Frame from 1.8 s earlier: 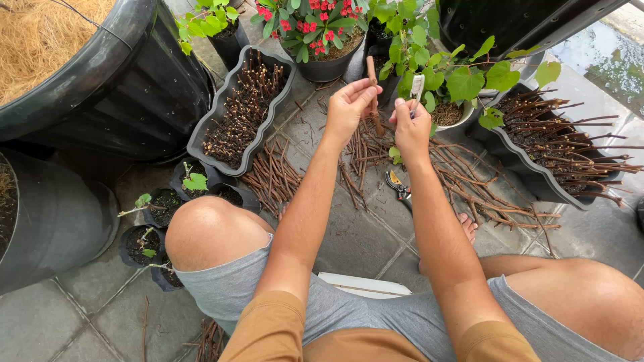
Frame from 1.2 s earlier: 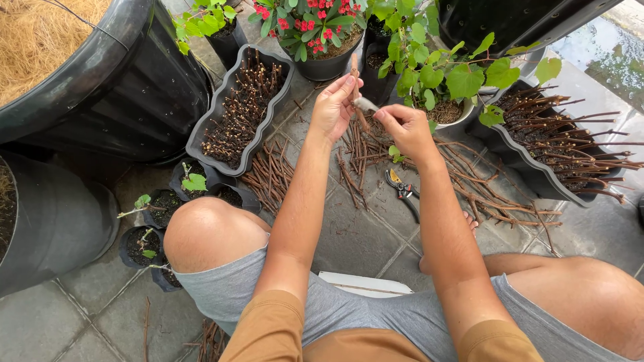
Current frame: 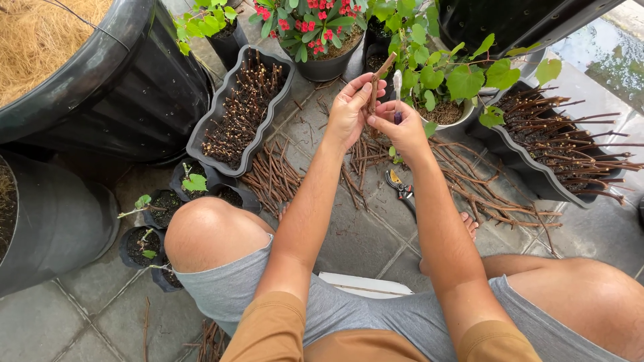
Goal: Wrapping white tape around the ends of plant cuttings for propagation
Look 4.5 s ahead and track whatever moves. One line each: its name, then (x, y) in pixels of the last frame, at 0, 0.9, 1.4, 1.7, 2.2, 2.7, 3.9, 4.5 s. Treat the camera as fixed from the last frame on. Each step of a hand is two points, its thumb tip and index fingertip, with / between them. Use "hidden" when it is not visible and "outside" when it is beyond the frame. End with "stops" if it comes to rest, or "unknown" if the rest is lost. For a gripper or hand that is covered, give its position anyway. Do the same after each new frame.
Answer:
white and purple toothbrush: (397, 109) (406, 109) (399, 111) (407, 108) (417, 104) (407, 108) (412, 105) (418, 104)
brown woody plant cutting: (375, 83) (384, 78) (390, 81) (393, 85) (367, 74) (390, 85) (402, 91) (406, 92)
left hand: (371, 84)/(373, 73) (382, 100)/(381, 88) (386, 104)/(384, 93) (387, 103)/(387, 92) (363, 84)/(363, 73) (383, 100)/(385, 89) (394, 118)/(393, 98) (400, 118)/(400, 98)
right hand: (367, 119)/(375, 110) (380, 108)/(380, 104) (388, 113)/(385, 112) (392, 114)/(389, 114) (392, 102)/(394, 101) (389, 108)/(388, 109) (395, 111)/(395, 108) (399, 110)/(400, 111)

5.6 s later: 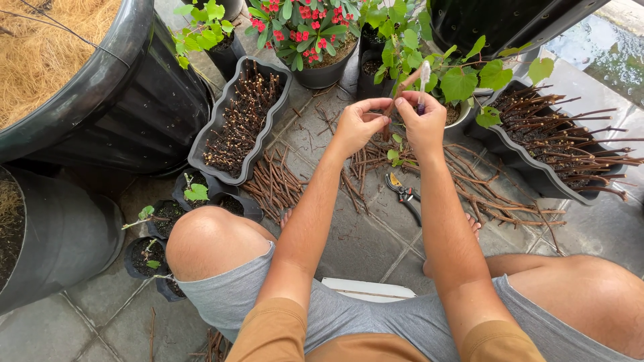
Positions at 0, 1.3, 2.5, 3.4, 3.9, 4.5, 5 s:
white and purple toothbrush: (421, 103) (429, 100) (434, 103) (418, 102) (415, 109) (408, 111) (401, 114)
brown woody plant cutting: (399, 94) (398, 103) (388, 107) (391, 106) (390, 102) (380, 103) (374, 105)
left hand: (389, 119)/(391, 101) (393, 125)/(396, 106) (387, 127)/(394, 107) (393, 116)/(396, 109) (381, 105)/(379, 96) (374, 105)/(376, 100) (369, 97)/(376, 89)
right hand: (396, 101)/(399, 96) (410, 101)/(406, 101) (419, 88)/(416, 97) (397, 98)/(396, 100) (388, 102)/(390, 102) (380, 108)/(381, 107) (377, 113)/(376, 113)

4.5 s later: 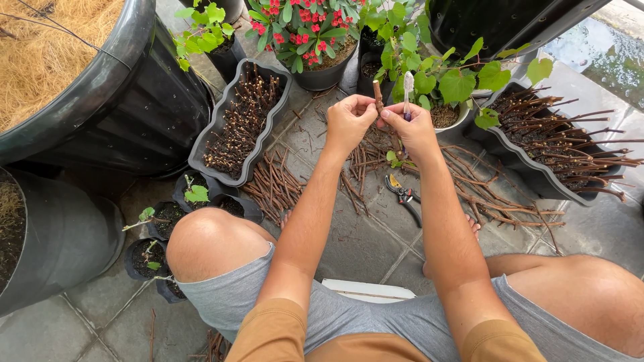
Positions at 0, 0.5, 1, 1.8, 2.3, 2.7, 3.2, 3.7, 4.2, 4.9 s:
brown woody plant cutting: (379, 105) (373, 107) (372, 107) (375, 99) (380, 98) (376, 100) (376, 101) (377, 100) (375, 101) (367, 94)
left hand: (373, 107)/(375, 102) (368, 99)/(375, 91) (368, 92)/(367, 75) (379, 100)/(373, 92) (375, 99)/(374, 90) (374, 107)/(369, 90) (374, 110)/(369, 90) (377, 110)/(370, 86) (373, 111)/(367, 92) (373, 94)/(367, 92)

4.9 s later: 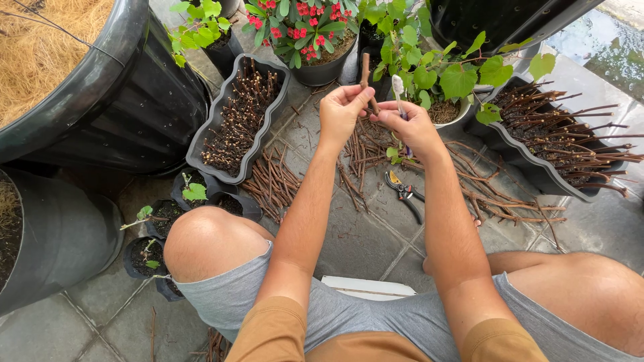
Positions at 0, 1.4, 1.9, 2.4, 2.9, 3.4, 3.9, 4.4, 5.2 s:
white and purple toothbrush: (404, 115) (402, 112) (403, 113) (406, 108) (410, 103) (406, 104) (405, 112) (400, 115) (410, 111)
left hand: (373, 89)/(367, 86) (348, 98)/(349, 91) (373, 87)/(371, 87) (359, 83)/(367, 91) (377, 92)/(377, 82) (385, 98)/(379, 79) (383, 100)/(370, 88) (353, 78)/(350, 76) (383, 94)/(383, 85)
right hand: (377, 113)/(376, 106) (378, 113)/(372, 107) (380, 112)/(375, 105) (388, 105)/(379, 104) (395, 98)/(391, 102) (394, 97)/(386, 101) (384, 106)/(379, 103) (379, 110)/(372, 109) (378, 114)/(389, 112)

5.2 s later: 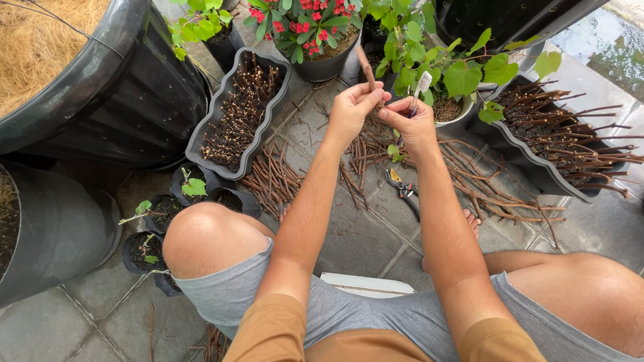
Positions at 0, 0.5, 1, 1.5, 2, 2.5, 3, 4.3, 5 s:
white and purple toothbrush: (412, 108) (414, 109) (419, 110) (411, 122) (374, 166) (359, 174) (406, 106) (412, 126) (420, 127)
brown woody plant cutting: (371, 81) (374, 81) (373, 76) (295, 144) hidden hidden hidden hidden hidden
brown woody plant cutting: hidden hidden hidden hidden hidden hidden (380, 92) (375, 93) (391, 105)
left hand: (384, 90)/(384, 81) (382, 90)/(386, 81) (385, 87)/(388, 79) (298, 147)/(299, 154) (302, 157)/(300, 164) (333, 156)/(331, 156) (383, 83)/(387, 84) (395, 92)/(394, 87) (394, 92)/(397, 75)
right hand: (379, 110)/(390, 108) (378, 108)/(389, 108) (390, 105)/(398, 107) (398, 112)/(395, 126) (365, 165)/(360, 165) (351, 178)/(350, 174) (383, 102)/(385, 104) (381, 123)/(384, 116) (397, 124)/(393, 116)

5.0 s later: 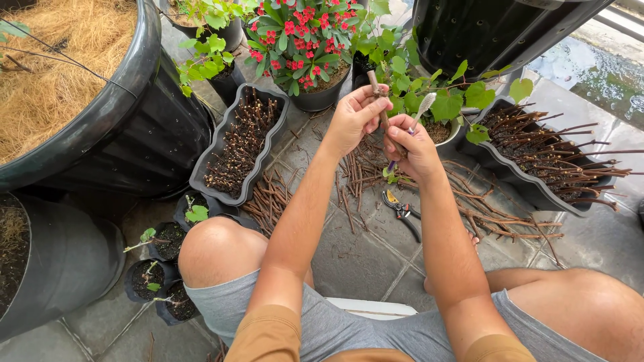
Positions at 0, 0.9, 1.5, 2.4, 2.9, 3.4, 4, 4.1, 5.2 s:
white and purple toothbrush: (411, 131) (412, 127) (414, 126) (409, 125) (405, 131) (401, 132) (394, 136) (395, 135) (402, 133)
brown woody plant cutting: (383, 113) (384, 110) (383, 105) (378, 107) (374, 110) (372, 112) (369, 113) (371, 111) (371, 108)
left hand: (385, 101)/(387, 87) (371, 84)/(388, 79) (387, 98)/(383, 75) (377, 96)/(372, 88) (360, 92)/(368, 87) (365, 95)/(365, 82) (364, 86)/(359, 83) (369, 91)/(363, 84) (376, 105)/(367, 81)
right hand: (390, 129)/(386, 123) (392, 125)/(387, 120) (388, 121)/(388, 116) (378, 125)/(388, 118) (377, 126)/(381, 121) (377, 126)/(376, 124) (369, 130)/(375, 121) (369, 130)/(376, 120) (376, 127)/(376, 119)

